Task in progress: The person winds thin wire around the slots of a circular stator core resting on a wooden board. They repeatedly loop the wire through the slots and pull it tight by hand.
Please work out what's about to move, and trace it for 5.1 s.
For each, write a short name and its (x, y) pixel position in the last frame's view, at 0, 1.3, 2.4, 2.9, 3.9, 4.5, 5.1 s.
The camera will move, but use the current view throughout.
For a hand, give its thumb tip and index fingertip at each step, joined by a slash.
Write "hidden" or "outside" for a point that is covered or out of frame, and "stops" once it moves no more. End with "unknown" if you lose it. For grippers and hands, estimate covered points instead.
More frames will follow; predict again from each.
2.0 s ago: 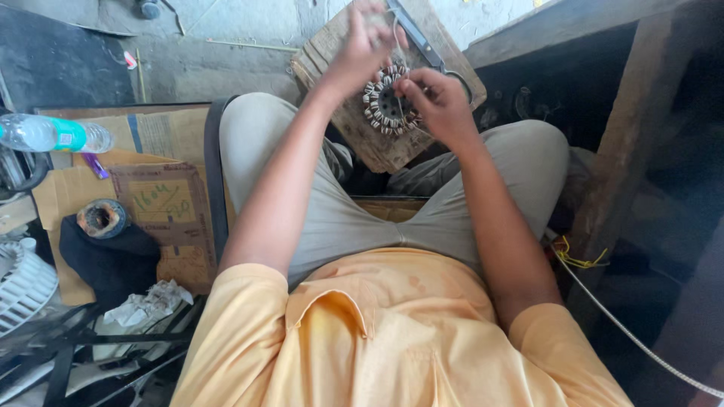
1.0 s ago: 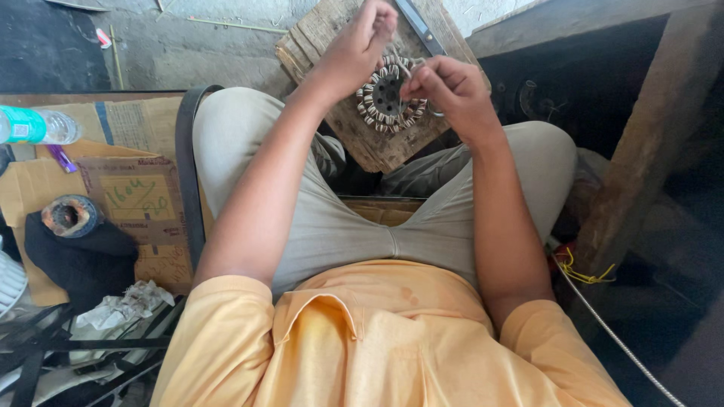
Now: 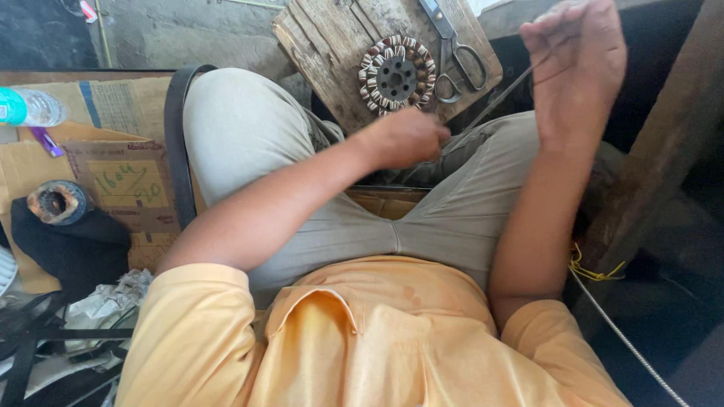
thin white wire: (493, 103) (423, 99) (417, 103) (417, 104) (411, 96) (417, 58) (485, 96)
left hand: (423, 149)/(423, 152) (395, 76)/(397, 65) (397, 93)/(404, 85) (395, 91)/(401, 85) (393, 78)/(396, 79) unknown
right hand: (597, 16)/(570, 26) (430, 110)/(434, 109) (426, 122)/(427, 122) (425, 123)/(425, 119) (410, 106)/(424, 109) (412, 89)/(424, 53) (654, 29)/(629, 56)

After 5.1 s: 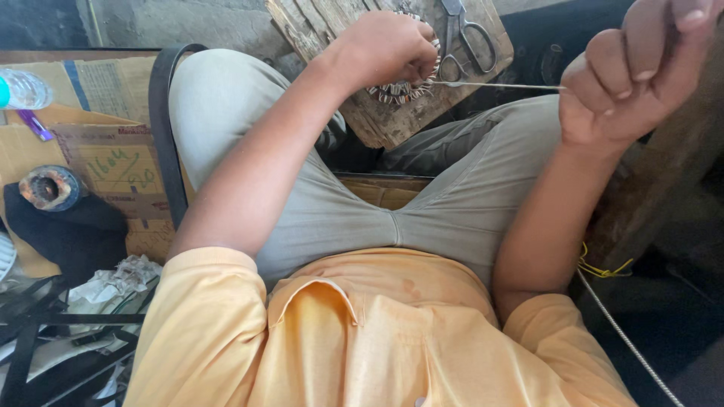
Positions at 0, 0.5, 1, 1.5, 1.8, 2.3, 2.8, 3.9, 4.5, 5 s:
thin white wire: (498, 85) (476, 97) (485, 83) (407, 60) (414, 71) (413, 67) (414, 70) (507, 80) (450, 84) (446, 84)
left hand: (416, 79)/(423, 71) (426, 73)/(425, 68) (424, 52)/(423, 46) (421, 26)/(410, 14) (406, 64)/(408, 45) (401, 68)/(406, 56) (405, 60)/(407, 44) (469, 93)/(465, 81) (406, 79)/(411, 80) (405, 76)/(409, 77)
right hand: (688, 12)/(659, 42) (664, 19)/(634, 47) (690, 27)/(670, 47) (432, 82)/(438, 71) (412, 97)/(420, 87) (412, 95)/(420, 86) (416, 93)/(420, 82) outside/(576, 18) (462, 36)/(461, 50) (461, 34)/(457, 46)

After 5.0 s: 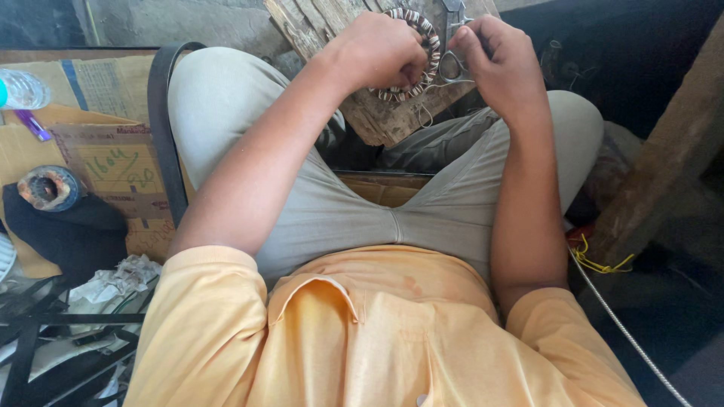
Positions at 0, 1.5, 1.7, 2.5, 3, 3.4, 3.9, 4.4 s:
thin white wire: (446, 81) (485, 76) (477, 87) (439, 77) (436, 58) (436, 59) (439, 84) (434, 79)
left hand: (404, 73)/(408, 74) (415, 89)/(418, 84) (426, 104)/(431, 103) (420, 47)/(421, 40) (432, 43)/(426, 35) (429, 39)/(419, 31) (408, 56)/(408, 46) (405, 65)/(408, 55)
right hand: (460, 30)/(456, 43) outside/(527, 27) (501, 13)/(482, 15) (452, 81)/(443, 72) (443, 72)/(447, 61) (442, 61)/(443, 46) (449, 90)/(449, 79) (439, 90)/(442, 79)

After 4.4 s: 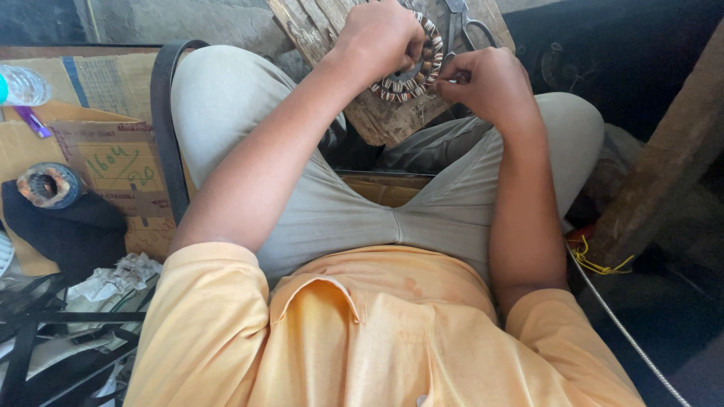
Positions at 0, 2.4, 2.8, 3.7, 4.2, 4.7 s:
thin white wire: (434, 79) (452, 105) (487, 97) (449, 71) (499, 78) (481, 78)
left hand: (406, 64)/(409, 54) (406, 2)/(406, 26) (412, 50)/(404, 51) (449, 33)/(443, 28) (416, 69)/(416, 62) (408, 80)/(412, 77)
right hand: (440, 90)/(443, 79) (484, 104)/(493, 92) (526, 128)/(560, 64) (479, 32)/(477, 28) (705, 25)/(669, 55) (540, 17)/(542, 17)

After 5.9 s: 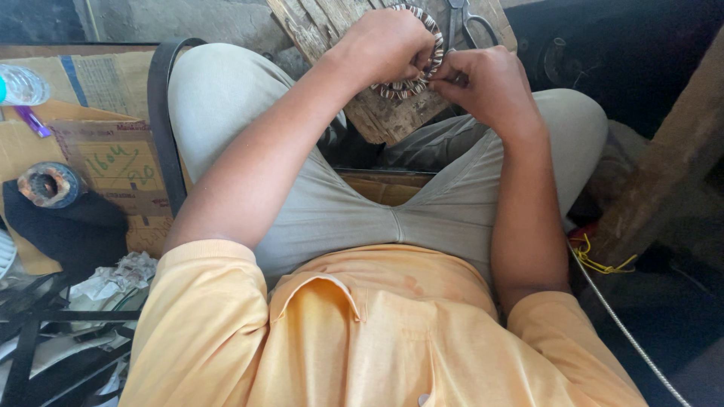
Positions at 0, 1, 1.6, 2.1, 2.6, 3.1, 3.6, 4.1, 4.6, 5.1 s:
thin white wire: (430, 79) (422, 75) (403, 58) (423, 70) (418, 70) (418, 70) (421, 58) (433, 38) (451, 33) (437, 94)
left hand: (410, 70)/(417, 61) (388, 34)/(382, 32) unknown
right hand: (436, 85)/(441, 74) (440, 84)/(450, 69) (435, 90)/(437, 76) (429, 82)/(435, 69) (425, 81)/(433, 74) (426, 81)/(428, 69) (422, 78)/(423, 65) (425, 62)/(422, 56) (485, 21)/(457, 41) (457, 67)/(448, 76)

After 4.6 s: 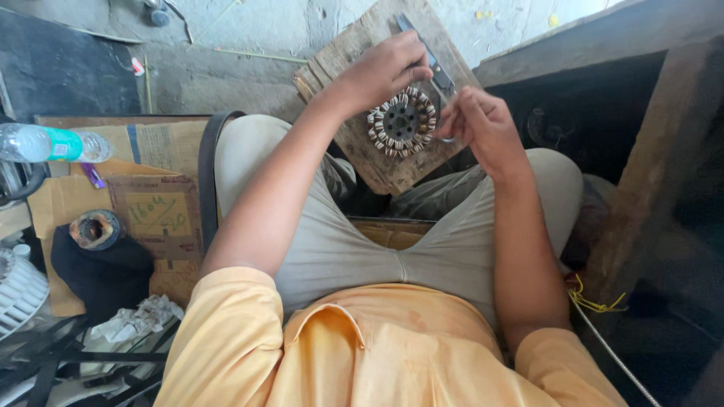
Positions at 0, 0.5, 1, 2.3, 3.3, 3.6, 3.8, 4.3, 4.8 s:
thin white wire: (437, 102) (430, 148) (449, 147) (461, 153) (437, 115) (436, 115) (438, 114) (432, 138) (428, 137)
left hand: (433, 76)/(417, 68) (435, 88)/(415, 69) (433, 86)/(420, 73) (438, 90)/(431, 84) (427, 85)/(421, 84) (427, 86)/(426, 86) (424, 91)/(427, 89) (425, 100)/(426, 97) (415, 96)/(410, 96)
right hand: (462, 93)/(442, 107) (445, 127)/(438, 134) (469, 151)/(478, 144) (511, 155)/(536, 121) (447, 102)/(454, 92) (453, 93)/(458, 88) (455, 94)/(461, 89) (433, 100)/(434, 91) (434, 104)/(437, 101)

